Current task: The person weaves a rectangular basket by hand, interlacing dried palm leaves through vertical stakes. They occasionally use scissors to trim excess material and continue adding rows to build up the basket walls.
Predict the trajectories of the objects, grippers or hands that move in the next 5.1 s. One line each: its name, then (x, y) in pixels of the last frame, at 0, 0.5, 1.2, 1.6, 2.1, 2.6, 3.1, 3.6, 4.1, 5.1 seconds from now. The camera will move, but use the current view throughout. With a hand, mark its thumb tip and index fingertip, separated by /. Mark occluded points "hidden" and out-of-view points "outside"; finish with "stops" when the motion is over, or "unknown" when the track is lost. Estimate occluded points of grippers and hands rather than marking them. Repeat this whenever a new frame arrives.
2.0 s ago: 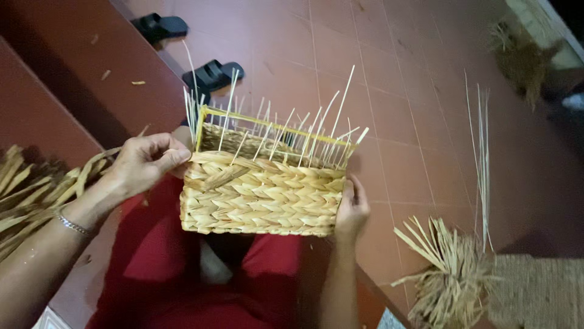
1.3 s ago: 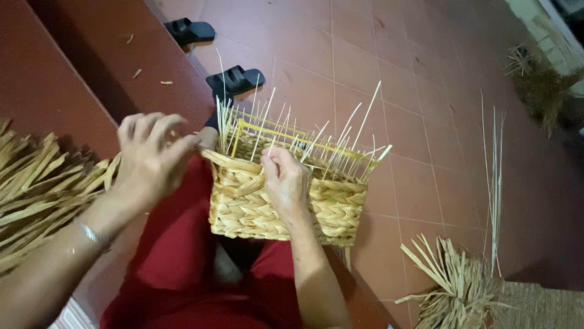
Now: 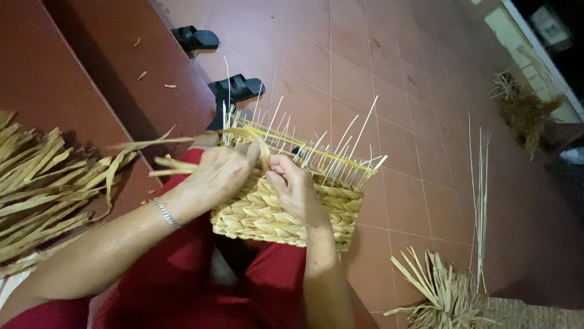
rectangular woven basket: (288, 194) (289, 192) (289, 190) (290, 190) (289, 188) (288, 189) (288, 189) (288, 189) (287, 188) (269, 173)
left hand: (246, 167)/(248, 154) (253, 139)/(254, 139) (226, 160)/(228, 141) (215, 157)/(204, 151) (211, 185)/(209, 179) (231, 159)/(229, 151) (243, 151)/(253, 143) (231, 145)/(238, 133) (181, 127)/(197, 132) (59, 184)/(64, 178)
right hand: (268, 173)/(264, 164) (266, 168)/(267, 163) (259, 162)/(254, 159) (259, 155)/(260, 154) (252, 164)/(248, 151) (252, 157)/(257, 145) (242, 155)/(246, 147) (237, 163)/(242, 153) (269, 169)/(266, 162) (239, 148)/(245, 143)

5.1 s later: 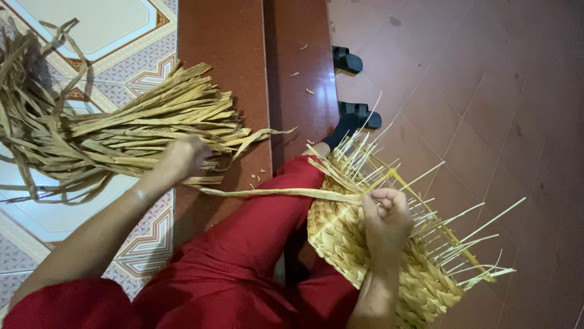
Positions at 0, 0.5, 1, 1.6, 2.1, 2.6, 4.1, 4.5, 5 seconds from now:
rectangular woven basket: (383, 236) (387, 241) (389, 251) (387, 250) (387, 252) (384, 252) (387, 250) (394, 238) (388, 212)
dried palm leaf strip: (137, 146) (160, 145) (273, 160) (260, 172) (251, 177) (254, 179) (286, 146) (322, 142) (439, 166)
left hand: (214, 148)/(218, 145) (220, 132)/(218, 129) (331, 179)/(338, 172) (351, 191)/(346, 194) (350, 186)/(348, 191) (354, 189)/(352, 195) (348, 167)/(355, 157) (307, 174)/(314, 171) (337, 145)/(323, 134)
right hand: (366, 196)/(373, 194) (367, 197)/(374, 194) (369, 205)/(374, 201) (370, 202)/(376, 192) (370, 200)/(375, 197) (365, 200)/(371, 197) (362, 196)/(368, 202) (402, 194)/(412, 197) (508, 270)/(530, 292)

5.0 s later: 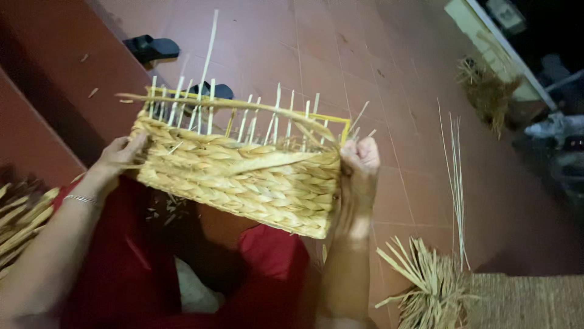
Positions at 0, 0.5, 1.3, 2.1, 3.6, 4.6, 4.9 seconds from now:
rectangular woven basket: (242, 166) (222, 179) (219, 173) (212, 170) (213, 172) (214, 172) (233, 171)
dried palm leaf strip: (228, 104) (224, 164) (221, 172) (213, 182) (221, 212) (208, 215) (206, 196)
left hand: (159, 136)/(145, 134) (157, 152)/(131, 134) (129, 160)/(115, 123) (283, 235)/(294, 228) (290, 216)/(297, 199) (277, 207)/(277, 199) (269, 191)/(260, 179)
right hand: (340, 150)/(359, 155) (322, 197)/(321, 184) (321, 218)/(318, 207) (307, 214)/(307, 211) (304, 213)/(303, 210) (312, 207)/(315, 203) (318, 203)/(321, 196)

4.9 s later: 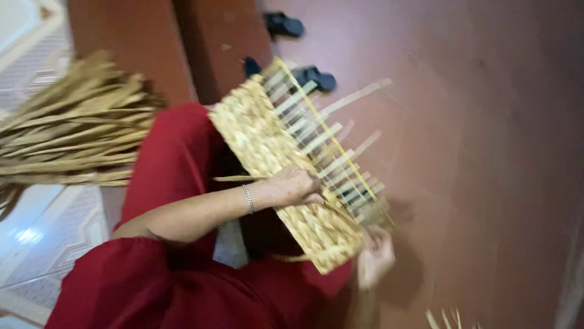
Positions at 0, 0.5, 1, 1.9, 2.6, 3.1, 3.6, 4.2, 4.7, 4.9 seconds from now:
rectangular woven basket: (297, 169) (306, 173) (297, 176) (276, 166) (278, 168) (283, 171) (275, 164) stops
dried palm leaf strip: (265, 181) (287, 180) (278, 187) (249, 190) (250, 188) (250, 188) (238, 184) (235, 199) (232, 198) (230, 195)
dried palm leaf strip: hidden (57, 123) (129, 123) (258, 188) (264, 185) (265, 193) (255, 188) (248, 203) (245, 202) (258, 201)
left hand: (320, 202)/(316, 188) (137, 106)/(132, 107) (195, 104)/(200, 100) (339, 239)/(342, 238) (317, 256)/(324, 243) (331, 221)/(348, 207) (343, 225)/(336, 218) (327, 232)/(340, 215) (311, 224)/(315, 219) (315, 220)/(309, 216)
right hand: (364, 235)/(371, 230) (372, 233)/(376, 230) (370, 235)/(374, 231) (355, 257)/(357, 256) (352, 238)/(352, 230) (347, 235)/(349, 231) (349, 236)/(350, 234) (344, 233)/(343, 230) (345, 231)/(347, 228) (345, 230)/(349, 230)

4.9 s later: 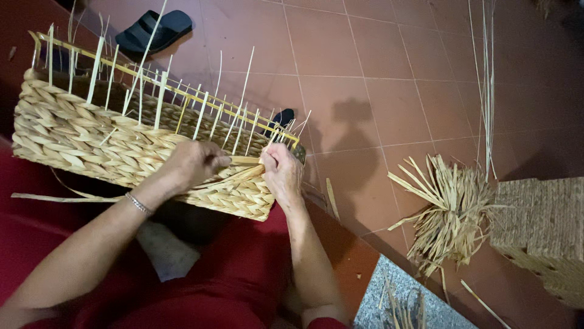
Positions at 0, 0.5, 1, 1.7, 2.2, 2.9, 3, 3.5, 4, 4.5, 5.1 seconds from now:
rectangular woven basket: (151, 139) (165, 143) (204, 130) (204, 129) (203, 130) (157, 143) stops
dried palm leaf strip: (123, 197) (177, 188) (201, 171) (199, 170) (196, 170) (129, 193) (133, 194) (135, 196) (137, 197) (143, 170) (149, 153)
dried palm leaf strip: (160, 183) (182, 184) (214, 166) (213, 166) (211, 167) (149, 190) (148, 191) (150, 193) (151, 194) (143, 163) (182, 140)
dried palm leaf strip: hidden hidden hidden hidden outside (88, 148) (114, 145) (132, 150) (126, 154) (124, 164) (124, 152)
left hand: (229, 164)/(224, 163) (138, 134)/(130, 133) outside outside outside (221, 154)/(221, 148) (242, 155)/(242, 150) (264, 157)/(260, 155) (244, 188)/(244, 150) (248, 162)/(243, 153) (244, 175)/(248, 159)
right hand: (265, 153)/(268, 151) (267, 152)/(271, 144) (286, 134)/(292, 129) (286, 136)/(292, 131) (289, 137)/(293, 134) (275, 157)/(276, 155) (275, 164)/(277, 162) (274, 166)/(274, 163) (268, 151)/(271, 140) (268, 156)/(260, 149) (263, 152)/(264, 150)

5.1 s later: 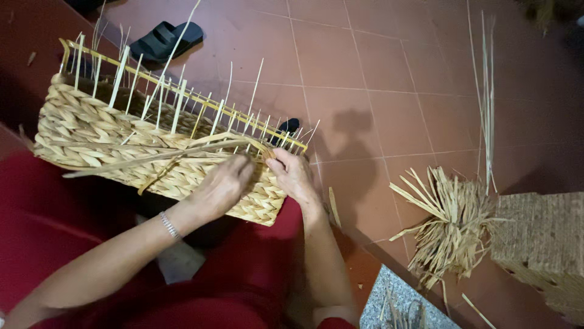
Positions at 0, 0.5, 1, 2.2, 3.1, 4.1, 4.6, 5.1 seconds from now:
dried palm leaf strip: (160, 157) (153, 133) (143, 154) (144, 138) (173, 72) (193, 205) (176, 197) (145, 183)
dried palm leaf strip: (192, 146) (185, 137) (157, 181) (149, 146) (149, 145) (183, 200) (170, 190) (155, 181)
dried palm leaf strip: (137, 155) (126, 179) (130, 202) (137, 189) (146, 168) (140, 185) (152, 133) (136, 136)
left hand: (251, 182)/(255, 167) (243, 148)/(250, 153) (225, 159)/(228, 135) (221, 177)/(213, 172) (252, 149)/(243, 150) (197, 161)/(207, 140) (124, 130)/(119, 123) (204, 173)/(203, 165)
right hand: (270, 160)/(271, 158) (270, 160)/(271, 158) (259, 164)/(257, 160) (255, 152)/(250, 146) (261, 155)/(260, 152) (255, 148)/(255, 155) (253, 147)/(259, 138) (247, 147)/(242, 140)

